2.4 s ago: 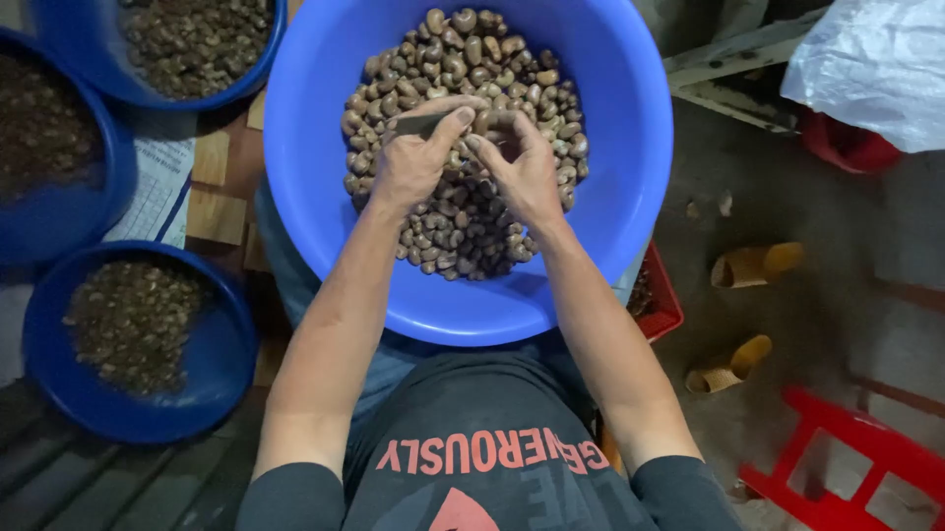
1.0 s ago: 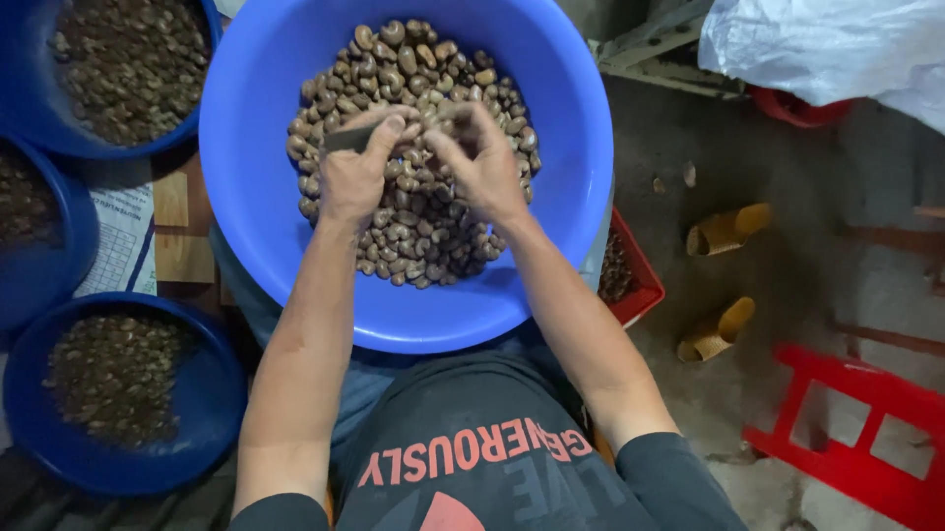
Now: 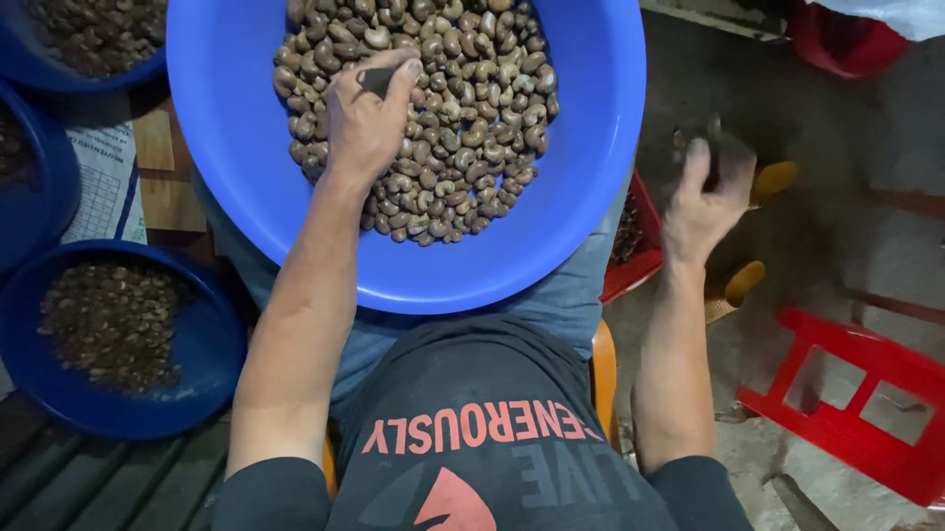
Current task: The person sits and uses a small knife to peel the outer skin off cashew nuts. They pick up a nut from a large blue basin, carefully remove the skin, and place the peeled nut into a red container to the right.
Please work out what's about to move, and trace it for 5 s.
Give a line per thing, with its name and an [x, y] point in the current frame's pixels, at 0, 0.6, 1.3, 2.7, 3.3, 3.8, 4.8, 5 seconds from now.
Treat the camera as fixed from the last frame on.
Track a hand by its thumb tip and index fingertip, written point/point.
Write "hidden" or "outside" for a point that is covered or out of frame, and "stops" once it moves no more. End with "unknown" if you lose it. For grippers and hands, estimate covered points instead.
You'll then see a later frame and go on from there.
small dark knife: [378, 80] [391, 82] [371, 86] [361, 80] [370, 88] [367, 85] [390, 86] [398, 88]
cashew nut: hidden hidden [437, 72] [438, 69] [444, 68] [462, 53] hidden hidden
left hand: [413, 65]/[412, 52] [409, 72]/[406, 47] [422, 71]/[434, 54] [417, 56]/[419, 49] [435, 68]/[442, 57] [432, 58]/[428, 48] [421, 75]/[426, 63] [422, 76]/[423, 63]
right hand: [700, 142]/[714, 128] [509, 88]/[513, 83] [438, 82]/[441, 54] [440, 90]/[446, 55] [455, 85]/[442, 59] [469, 66]/[457, 44] [642, 134]/[640, 110] [505, 164]/[479, 135]

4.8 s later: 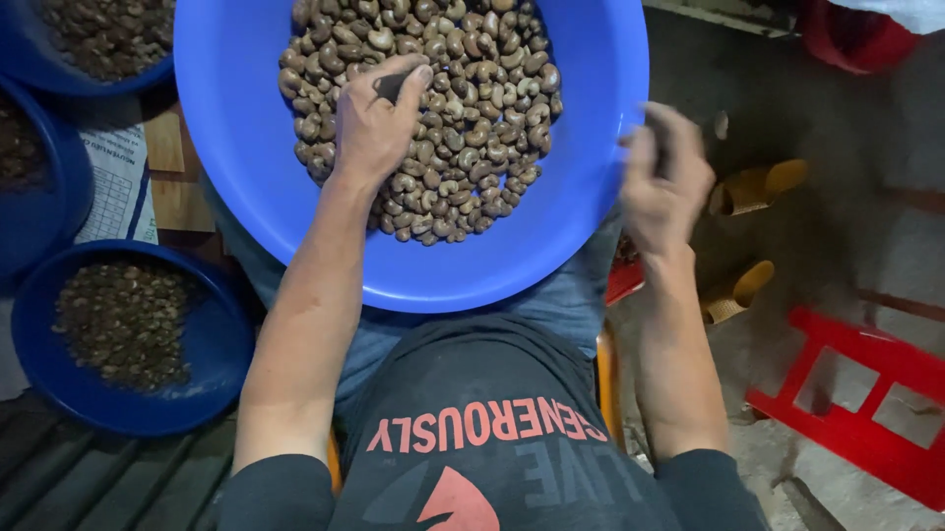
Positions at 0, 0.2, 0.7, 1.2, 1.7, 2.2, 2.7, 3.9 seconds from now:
small dark knife: [391, 86] [399, 88] [381, 77] [372, 78] [357, 76] [361, 79] [363, 79] [356, 75]
cashew nut: hidden hidden [462, 96] [425, 65] [423, 60] [428, 63] [432, 64] [444, 45]
left hand: [422, 74]/[427, 62] [423, 75]/[424, 62] [418, 61]/[427, 42] [414, 60]/[432, 51] [412, 58]/[427, 48] [416, 54]/[424, 45] [426, 53]/[429, 46] [409, 41]/[415, 34]
right hand: [644, 131]/[641, 107] [507, 163]/[481, 134] [452, 101]/[457, 103] [422, 70]/[421, 44] [414, 80]/[420, 36] [415, 77]/[432, 48] [412, 76]/[439, 53] [457, 46]/[449, 39]

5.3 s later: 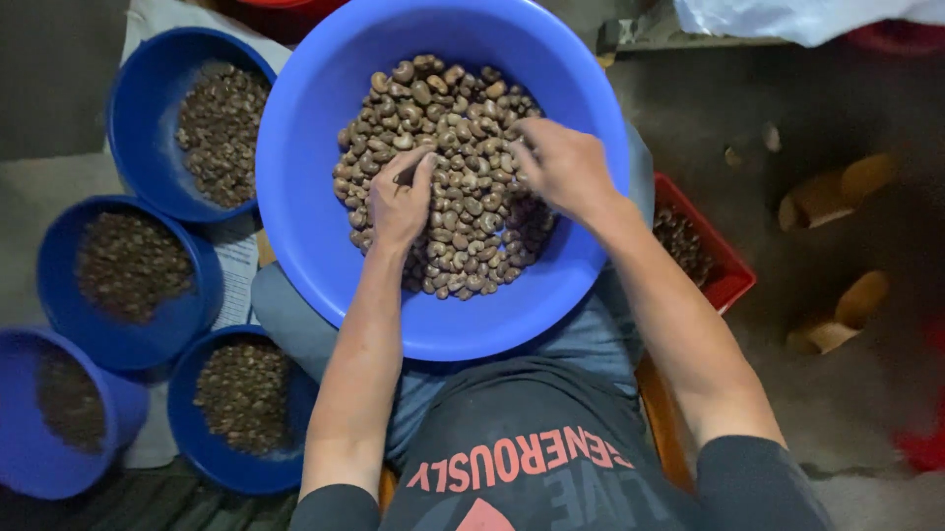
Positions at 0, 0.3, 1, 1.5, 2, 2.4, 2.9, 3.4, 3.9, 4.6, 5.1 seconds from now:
small dark knife: [406, 174] [398, 170] [384, 173] [379, 168] [383, 170] [382, 172] [389, 168] [386, 167] [366, 169] [382, 166] [396, 166]
cashew nut: hidden hidden [443, 149] [433, 151] [434, 149] [432, 150] [429, 148] [431, 149] [422, 145] hidden hidden
left hand: [426, 152]/[431, 144] [410, 150]/[416, 138] [405, 153]/[417, 141] [420, 143]/[431, 137] [415, 150]/[431, 139] [414, 146]/[423, 134] [414, 143]/[426, 135] [414, 142]/[426, 132] [399, 137]/[409, 124] [409, 144]/[418, 135] [424, 150]/[429, 143]
right hand: [509, 144]/[511, 130] [497, 150]/[490, 140] [442, 160]/[441, 137] [438, 157]/[443, 130] [437, 161]/[439, 134] [431, 160]/[433, 137] [425, 162]/[432, 140] [430, 164]/[434, 140] [428, 150]/[423, 130] [691, 148]/[693, 139] [720, 209]/[731, 188]

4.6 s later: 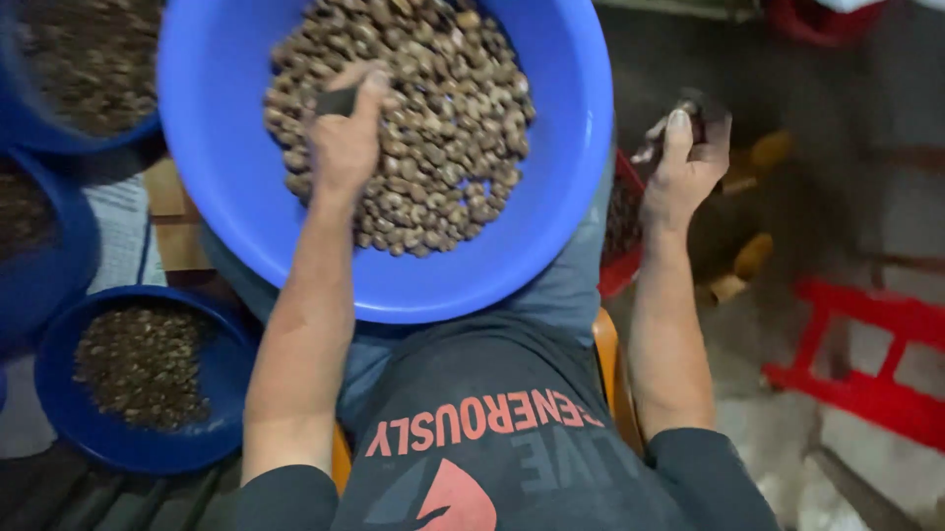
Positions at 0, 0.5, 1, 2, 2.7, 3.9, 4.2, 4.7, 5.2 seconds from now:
small dark knife: [338, 102] [356, 104] [370, 108] [333, 108] [321, 106] [347, 111] [350, 112] [344, 114] [333, 113]
left hand: [374, 77]/[382, 67] [391, 87]/[395, 79] [382, 87]/[389, 81] [391, 84]/[403, 70] [376, 76]/[390, 66] [397, 83]/[405, 72] [401, 88]/[405, 78] [401, 84]/[404, 77] [393, 81]/[404, 68]
right hand: [682, 113]/[682, 104] [684, 176]/[694, 157] [501, 76]/[501, 60] [412, 88]/[414, 54] [405, 97]/[404, 61] [409, 103]/[407, 64] [409, 108]/[413, 74] [406, 107]/[407, 80] [407, 96]/[408, 64]

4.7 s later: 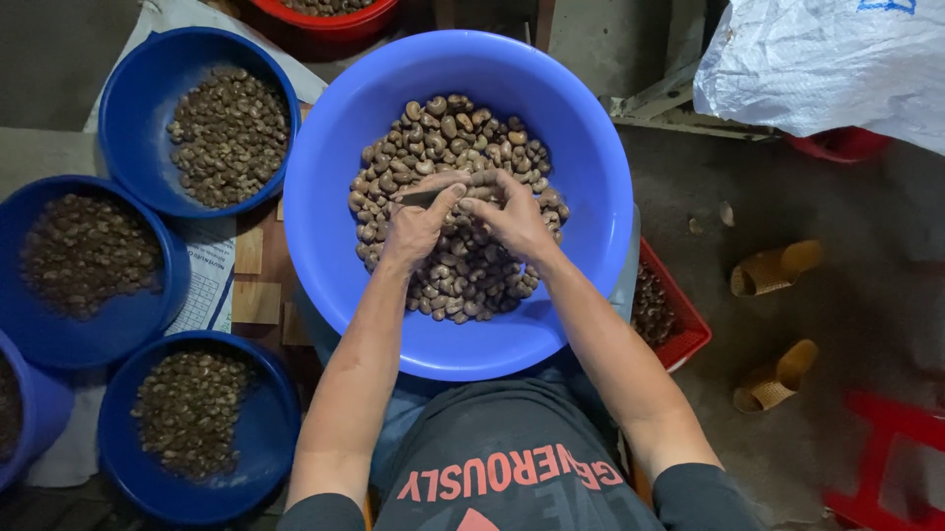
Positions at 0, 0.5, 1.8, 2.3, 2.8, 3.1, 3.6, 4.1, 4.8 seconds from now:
right hand: [466, 197]/[469, 178] [468, 190]/[471, 167] [547, 169]/[549, 153] [505, 191]/[501, 185] [479, 180]/[476, 172] [467, 187]/[466, 172] [466, 185]/[467, 165] [463, 194]/[476, 172] [456, 194]/[473, 172]

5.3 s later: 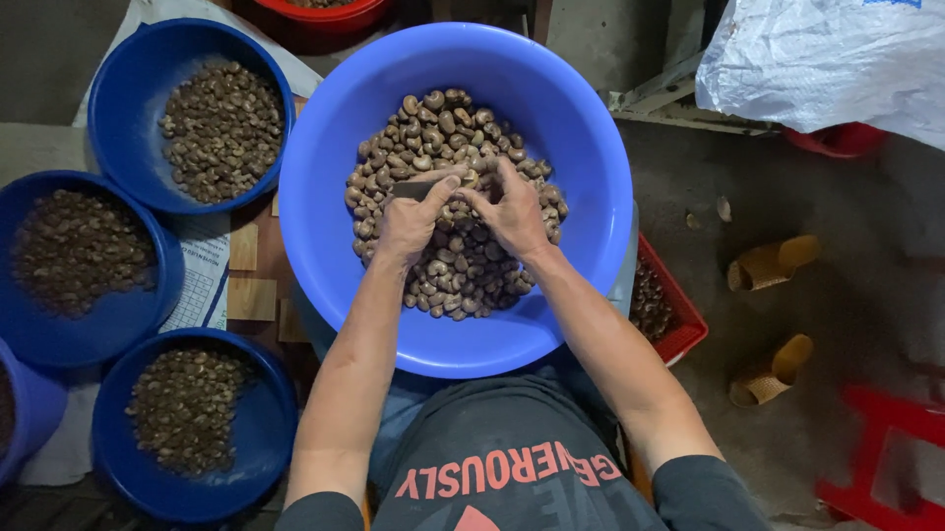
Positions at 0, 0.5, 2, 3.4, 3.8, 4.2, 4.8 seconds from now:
small dark knife: [412, 190] [405, 190] [432, 190] [413, 190] [407, 189] [413, 190] [415, 194]
right hand: [459, 186]/[476, 169] [462, 188]/[472, 169] [673, 226]/[682, 217] [467, 185]/[473, 167] [463, 188]/[469, 166] [462, 189]/[469, 167] [465, 198]/[472, 173]

